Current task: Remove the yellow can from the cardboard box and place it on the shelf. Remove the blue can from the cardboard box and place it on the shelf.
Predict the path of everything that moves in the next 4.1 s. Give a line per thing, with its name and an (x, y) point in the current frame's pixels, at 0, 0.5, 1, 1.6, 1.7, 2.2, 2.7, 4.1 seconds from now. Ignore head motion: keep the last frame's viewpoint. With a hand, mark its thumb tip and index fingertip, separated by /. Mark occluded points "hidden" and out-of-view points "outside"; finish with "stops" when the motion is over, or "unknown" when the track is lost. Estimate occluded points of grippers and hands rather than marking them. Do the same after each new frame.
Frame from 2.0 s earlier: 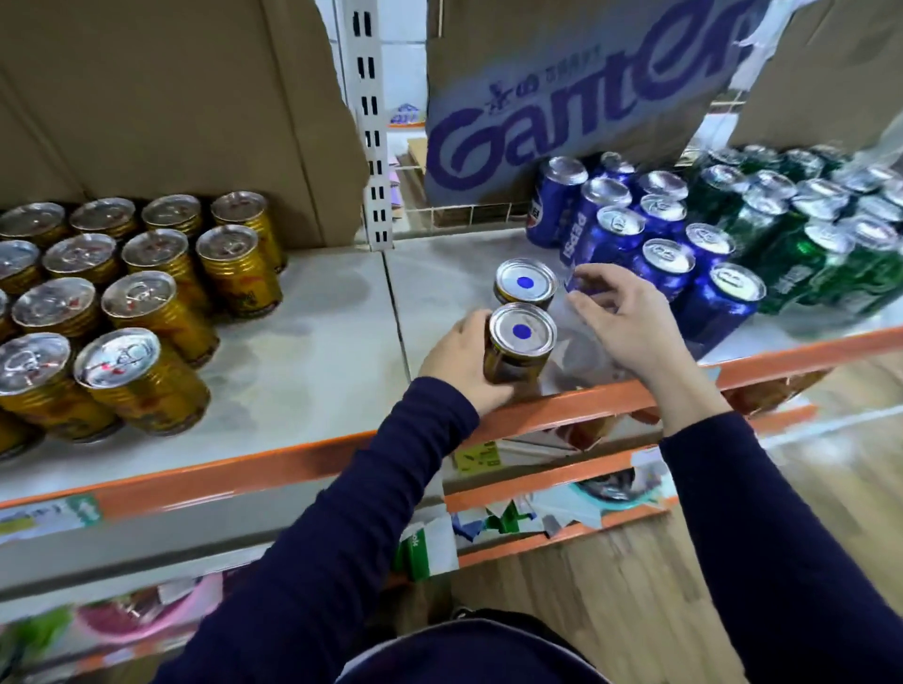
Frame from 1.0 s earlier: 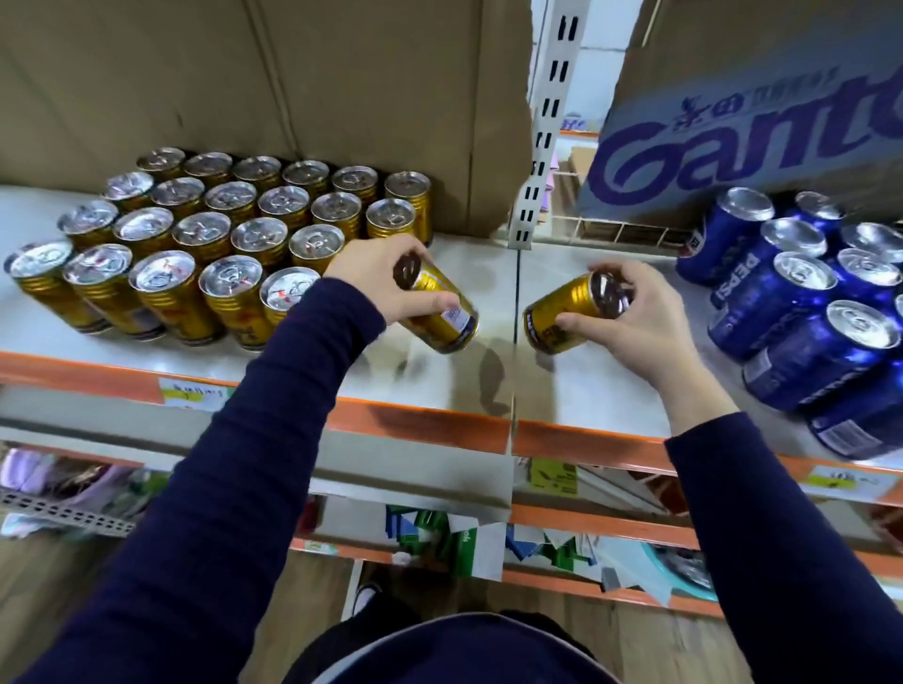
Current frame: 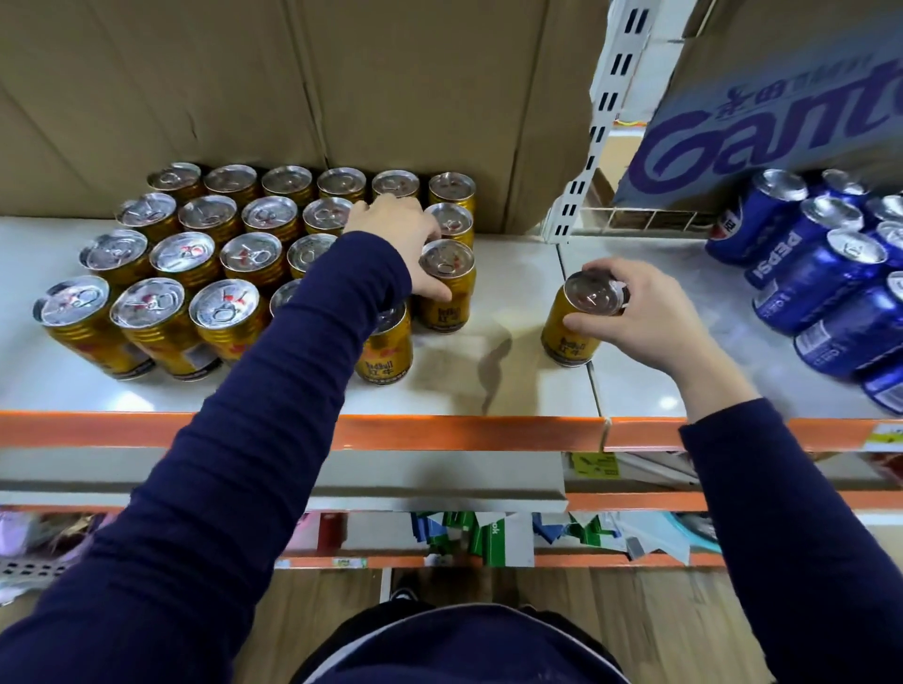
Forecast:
gold drink can: (580, 317) (444, 331) stops
blue Pepsi can: (818, 279) (818, 279) (818, 279) (818, 279) (810, 278) (706, 261) (616, 245) (611, 215)
blue Pepsi can: (854, 327) (854, 327) (854, 327) (854, 327) (849, 326) (803, 296) (692, 256) (708, 257)
left hand: (455, 286)/(433, 231) (386, 260)/(372, 234) (523, 256)/(521, 225) (821, 266)/(808, 229) (853, 271)/(835, 227) (741, 245)/(708, 217) (664, 238)/(632, 199) (625, 182)/(617, 159)
right hand: (563, 321)/(577, 269) (418, 344)/(457, 280) (597, 310)/(597, 293) outside (895, 323)/(902, 265) (820, 282)/(824, 234) (695, 229)/(710, 202) (709, 245)/(720, 209)

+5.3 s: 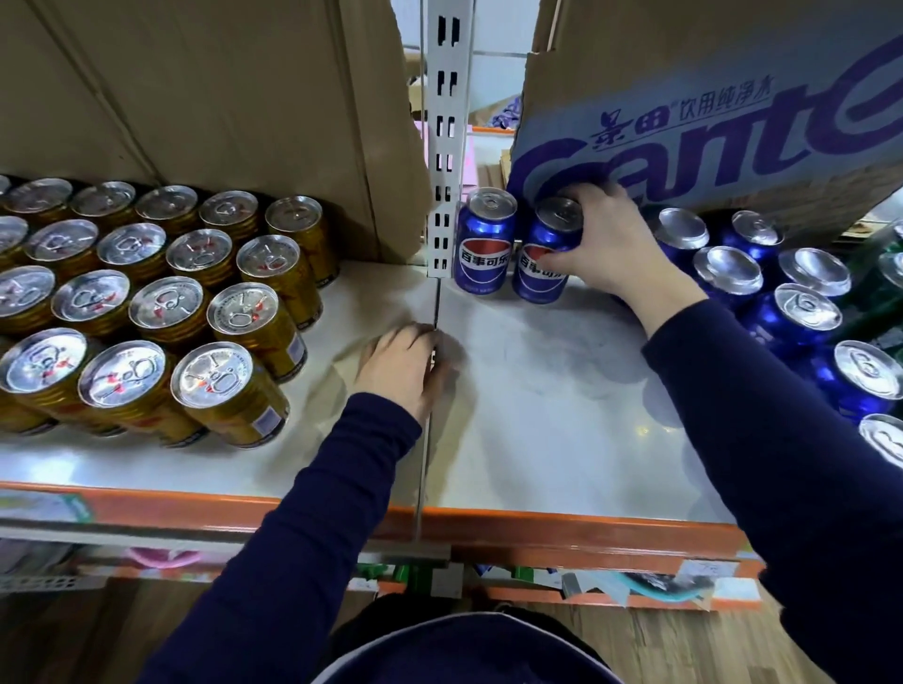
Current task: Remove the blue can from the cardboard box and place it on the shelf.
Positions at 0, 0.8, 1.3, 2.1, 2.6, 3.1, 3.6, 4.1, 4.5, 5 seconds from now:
blue Pepsi can: (722, 281) (722, 281) (708, 307) (526, 317) (458, 280) (464, 316) (451, 309) (451, 298) (477, 285) (484, 279)
blue Pepsi can: (790, 320) (790, 320) (782, 343) (656, 384) (626, 378) (580, 362) (581, 325) (579, 320) (552, 292) (550, 292)
left hand: (446, 360)/(436, 335) (627, 314)/(625, 283) (720, 309)/(704, 243) (540, 377)/(502, 301) (478, 326)/(433, 286) (459, 306)/(428, 274) (462, 318)/(484, 257) (477, 301)/(445, 242) (498, 291)/(480, 226) (507, 284)/(475, 227)
right hand: (541, 255)/(562, 187) (767, 301)/(782, 271) (754, 330)/(792, 296) (634, 402)/(646, 336) (616, 394)/(605, 302) (591, 390)/(578, 325) (584, 348)/(557, 271) (557, 326)/(593, 269) (548, 308)/(560, 233) (540, 297)/(557, 246)

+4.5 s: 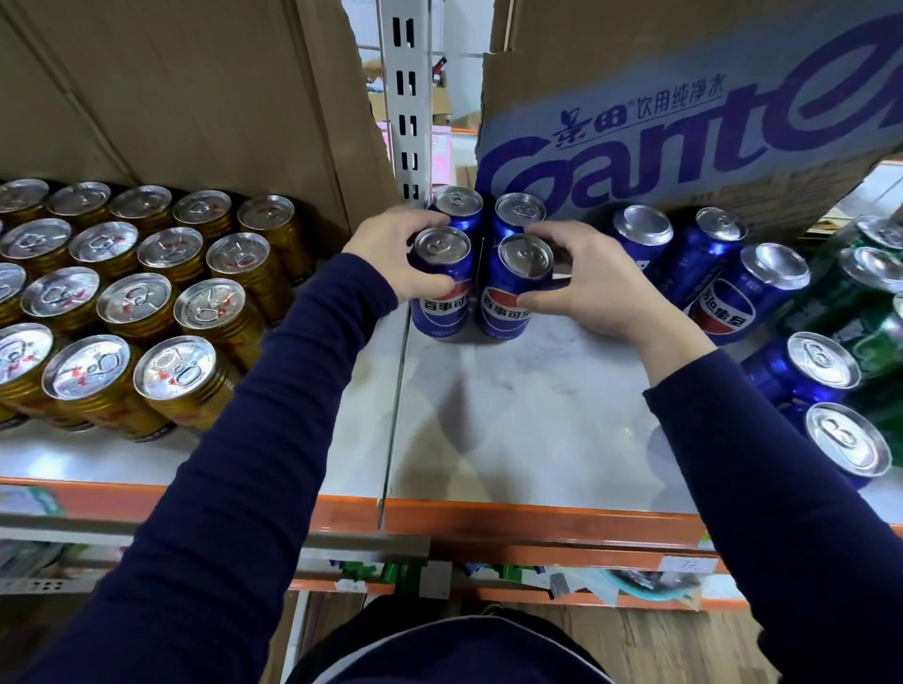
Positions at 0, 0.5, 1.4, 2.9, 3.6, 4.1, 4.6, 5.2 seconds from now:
blue Pepsi can: (442, 281) (450, 275) (450, 252) stops
blue Pepsi can: (801, 369) (801, 369) (801, 369) (433, 357) (434, 332) (437, 310) stops
blue Pepsi can: (838, 443) (838, 443) (842, 478) (558, 385) (540, 381) (492, 346) (542, 337) (542, 337)
blue Pepsi can: (639, 236) (639, 236) (639, 236) (639, 236) (639, 236) (639, 236) (639, 236) (637, 260)
left hand: (462, 286)/(447, 223) (472, 280)/(442, 224) (754, 342)/(761, 308) (449, 356)/(453, 283) (451, 348)/(426, 279) (410, 403)/(390, 361) (458, 291)/(457, 272) (675, 251)/(628, 207)
right hand: (511, 302)/(524, 229) (504, 292)/(521, 241) (818, 410)/(853, 386) (538, 353)/(591, 316) (536, 361)/(560, 298) (475, 339)/(523, 272) (618, 307)/(616, 306) (693, 243)/(720, 220)

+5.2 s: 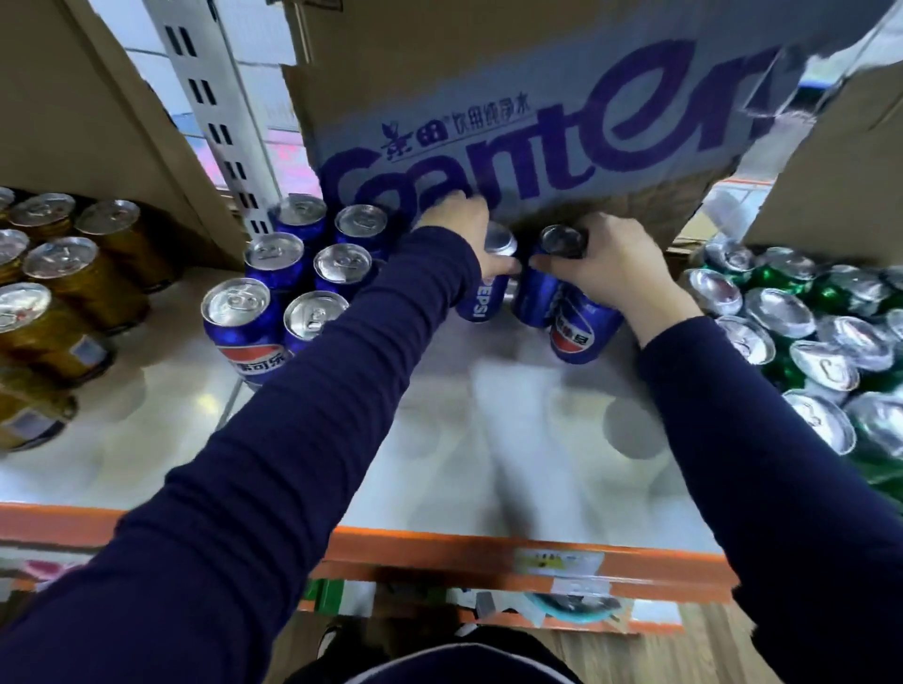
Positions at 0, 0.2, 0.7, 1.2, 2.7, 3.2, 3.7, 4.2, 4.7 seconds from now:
blue Pepsi can: (487, 275) (474, 282) (457, 290) (469, 380) (422, 269) (425, 241) stops
blue Pepsi can: (545, 276) (540, 281) (518, 305) (554, 360) (537, 353) (502, 336) (426, 308) (433, 314) (414, 307)
left hand: (516, 267)/(478, 223) (478, 280)/(481, 233) (470, 301)/(468, 253) (503, 362)/(494, 332) (428, 265)/(442, 211) (396, 252)/(388, 215) (307, 298)/(312, 265) (300, 298)/(308, 271) (300, 297)/(307, 271)
right hand: (535, 259)/(572, 237) (525, 272)/(548, 240) (513, 310)/(534, 258) (556, 376)/(572, 321) (537, 348)/(542, 306) (471, 317)/(505, 286) (420, 317)/(433, 280) (406, 313)/(455, 260) (383, 309)/(442, 268)

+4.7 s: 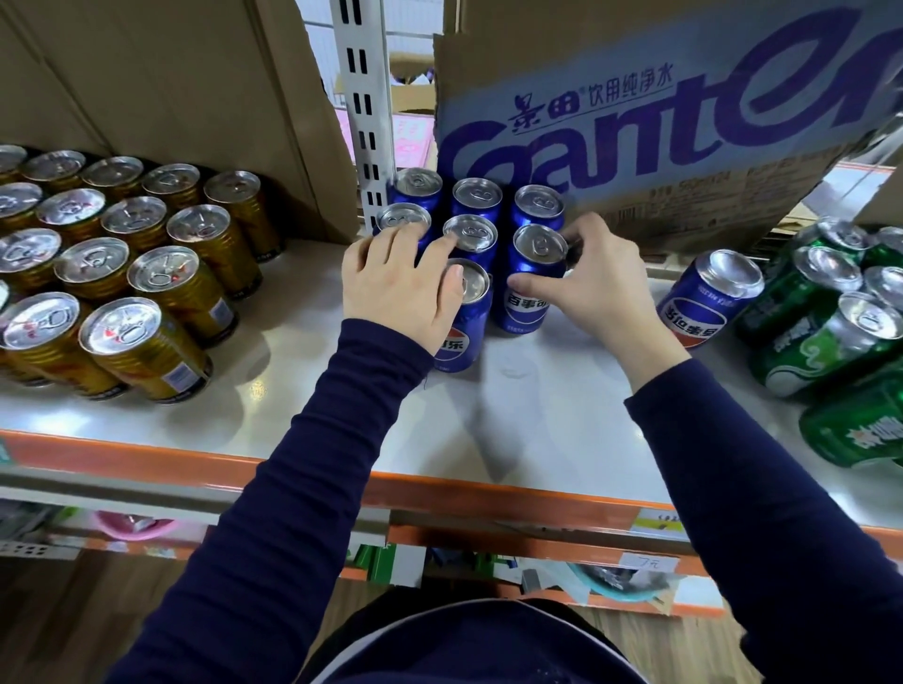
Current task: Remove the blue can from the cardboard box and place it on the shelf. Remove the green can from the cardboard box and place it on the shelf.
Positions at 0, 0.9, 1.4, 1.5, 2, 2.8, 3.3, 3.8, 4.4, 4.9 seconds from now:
blue Pepsi can: (708, 298) (760, 308) (654, 335) (648, 341) (533, 336) (540, 323) stops
green Sprite can: (825, 346) (825, 346) (825, 346) (825, 346) (825, 346) (825, 346) (837, 347) (718, 316) (676, 292) (669, 253)
green Sprite can: (858, 420) (858, 420) (858, 420) (858, 420) (858, 420) (858, 420) (885, 414) (847, 380) (783, 351) (791, 348)
left hand: (445, 262)/(438, 239) (586, 357)/(589, 336) (505, 401)/(492, 384) (493, 408)/(478, 391) (457, 421)/(437, 413) (594, 416)/(592, 396) (882, 344)/(841, 288) (768, 289)/(683, 255) (693, 288)/(659, 239) (697, 247)/(635, 215)
right hand: (509, 278)/(561, 240) (719, 299)/(744, 259) (609, 344)/(642, 280) (601, 341)/(626, 282) (518, 347)/(545, 284) (728, 327)/(734, 299) outside (880, 404)/(853, 342) (769, 355)/(759, 310) (765, 356)/(767, 281)

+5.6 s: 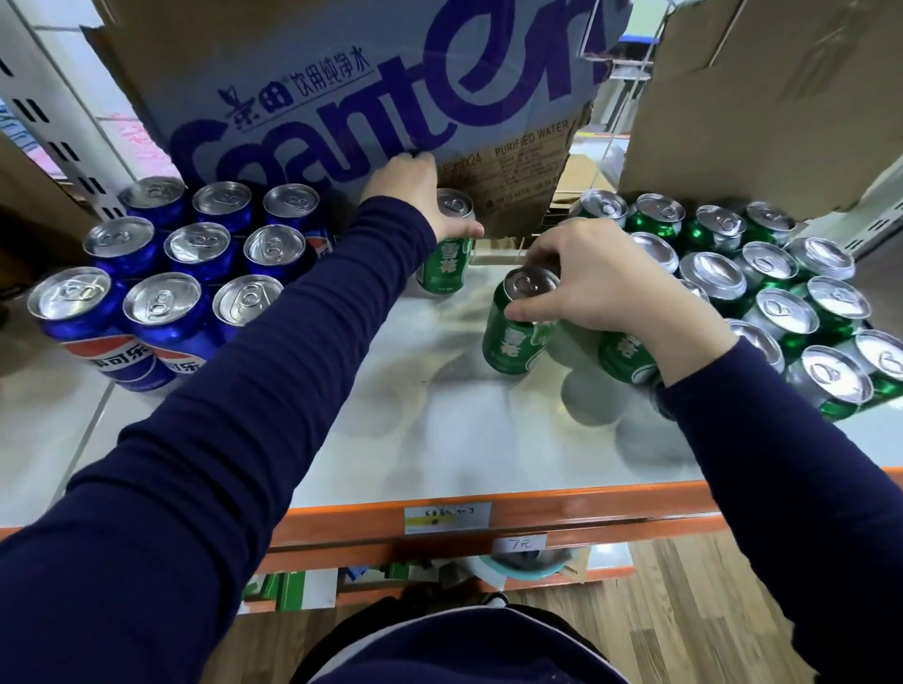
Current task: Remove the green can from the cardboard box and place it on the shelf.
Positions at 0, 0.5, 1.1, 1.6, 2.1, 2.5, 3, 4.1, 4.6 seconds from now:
green Sprite can: (519, 320) (503, 246) (505, 243) (532, 232) stops
green Sprite can: (573, 255) (573, 255) (573, 255) (573, 255) (529, 292) (475, 337) (443, 323) (449, 283) (447, 281)
green Sprite can: (628, 357) (628, 357) (628, 357) (628, 357) (628, 331) (545, 314) (544, 318) (541, 313) (507, 285)
left hand: (484, 230)/(424, 183) (445, 373)/(421, 337) (439, 377)/(420, 347) (572, 278)/(551, 236) (548, 308)/(511, 253) (490, 371)/(460, 307) (448, 353)/(471, 273) (465, 289)/(432, 219) (447, 390)/(419, 358)
right hand: (501, 309)/(531, 276) (497, 237)/(499, 195) (492, 229)/(511, 184) (633, 287)/(650, 250) (619, 341)/(627, 266) (540, 329)/(540, 260) (542, 327)/(552, 261) (542, 320)/(546, 256) (512, 288)/(516, 218)

